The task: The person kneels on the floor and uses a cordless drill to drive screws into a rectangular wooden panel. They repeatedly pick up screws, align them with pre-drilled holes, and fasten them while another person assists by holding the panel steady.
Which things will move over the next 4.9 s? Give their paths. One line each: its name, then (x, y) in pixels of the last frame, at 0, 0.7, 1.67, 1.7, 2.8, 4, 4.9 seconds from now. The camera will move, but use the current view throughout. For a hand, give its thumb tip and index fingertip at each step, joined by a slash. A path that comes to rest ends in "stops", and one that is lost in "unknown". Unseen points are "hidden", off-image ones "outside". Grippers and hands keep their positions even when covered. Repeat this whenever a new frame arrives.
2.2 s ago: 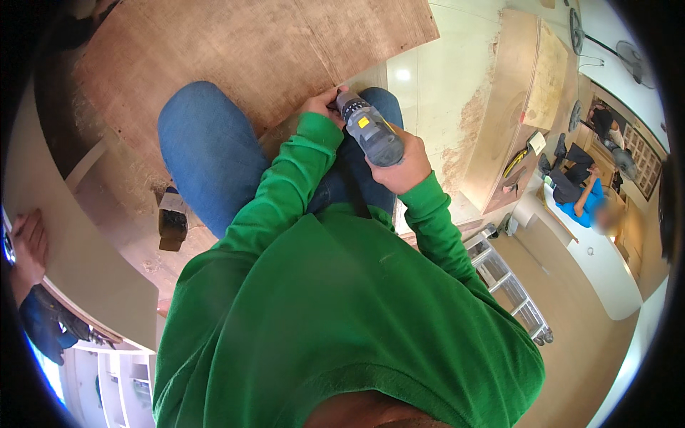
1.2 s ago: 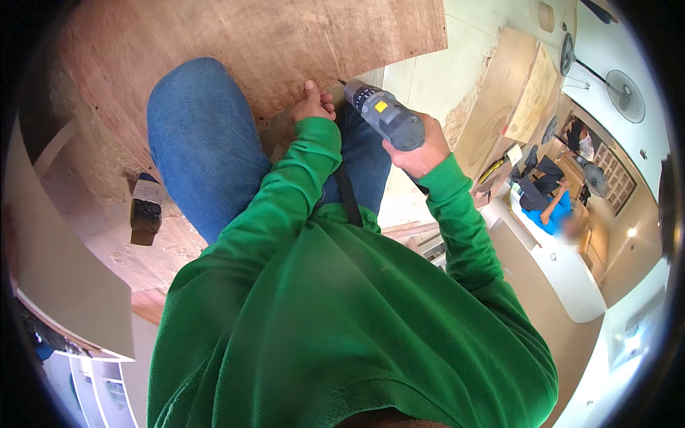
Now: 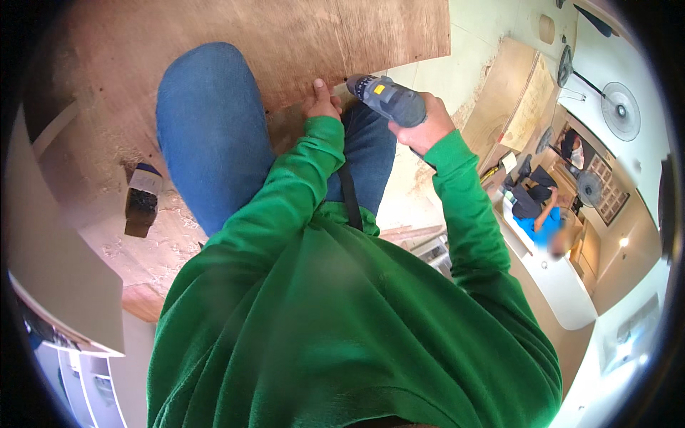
grey and yellow cordless drill: (389, 101) (420, 169) (426, 159) (425, 159) (419, 115) (434, 105) (372, 131)
small black screw: hidden (370, 97) (385, 88) (385, 88) (381, 70) (392, 68) hidden
left hand: (315, 81)/(330, 94) (373, 94)/(374, 91) (382, 79)/(379, 81) (383, 79)/(379, 81) (375, 64)/(386, 70) (350, 55)/(368, 72) (355, 54)/(359, 66)
right hand: (390, 126)/(395, 111) (401, 179)/(404, 166) (405, 173)/(409, 158) (405, 172)/(408, 157) (408, 134)/(413, 128) (422, 122)/(424, 123) (370, 156)/(390, 130)

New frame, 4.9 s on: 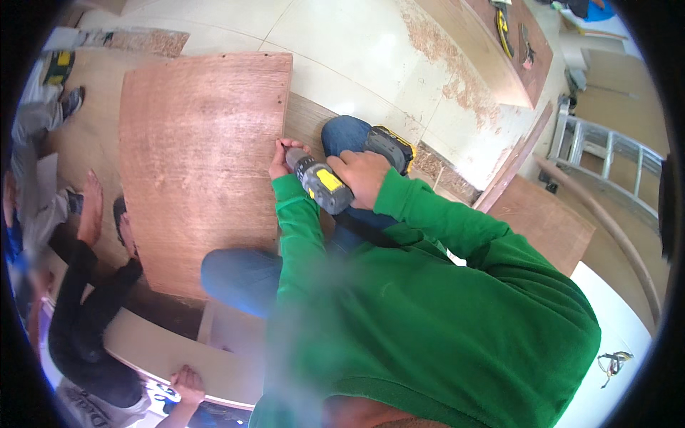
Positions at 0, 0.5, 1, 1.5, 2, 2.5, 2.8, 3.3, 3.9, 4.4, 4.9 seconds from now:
grey and yellow cordless drill: (324, 184) (386, 162) (386, 162) (383, 182) (382, 180) (381, 180) (385, 168) (369, 116) (349, 92) (336, 93) (336, 90)
small black screw: hidden hidden (287, 78) (324, 136) (326, 137) (328, 138) (333, 130) (329, 101) (315, 106) (313, 108) (316, 104)
left hand: (274, 143)/(286, 143) (265, 65)/(266, 67) (289, 78)/(287, 82) (311, 135)/(319, 134) (319, 139)/(326, 138) (317, 140)/(325, 137) (323, 130)/(331, 128) (324, 104)/(334, 101) (329, 114)/(337, 113) (318, 133)/(299, 126) (315, 133)/(302, 125)
right hand: (349, 194)/(334, 165) (399, 179)/(397, 142) (397, 170)/(398, 139) (392, 185)/(388, 149) (386, 192)/(383, 156) (386, 198)/(380, 162) (393, 190)/(383, 152) (379, 138)/(373, 119) (363, 112)/(370, 99) (360, 100)/(367, 97) (362, 95)/(368, 91)

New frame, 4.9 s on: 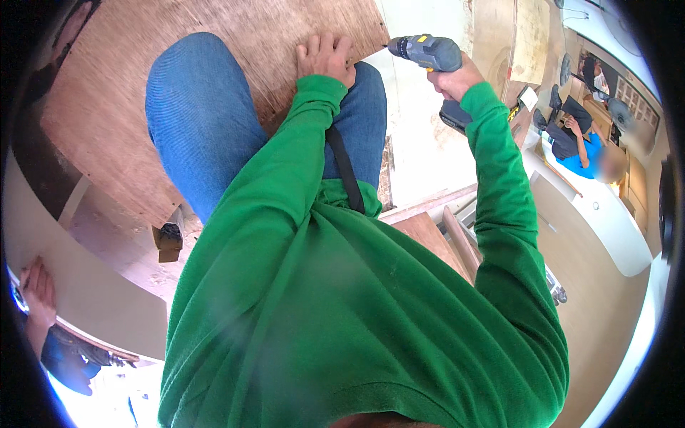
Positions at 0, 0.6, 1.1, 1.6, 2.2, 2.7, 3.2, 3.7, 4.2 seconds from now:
grey and yellow cordless drill: (432, 56) (424, 48) (436, 122) (383, 171) (414, 104) (399, 85) (405, 94) (414, 107) (414, 107)
left hand: (348, 62)/(349, 47) (345, 63)/(350, 47) (346, 64)/(348, 44) (341, 60)/(374, 40) (157, 86)/(142, 68) (146, 199)/(144, 196) (149, 195)/(145, 193) (160, 176)/(160, 173) (125, 119)/(114, 128)
right hand: (429, 74)/(431, 75) (429, 66)/(433, 68) (418, 135)/(416, 124) (362, 178)/(366, 175) (383, 97)/(393, 87) (392, 68)/(403, 61) (366, 15)/(372, 15) (390, 12)/(396, 8) (369, 82)/(384, 72)

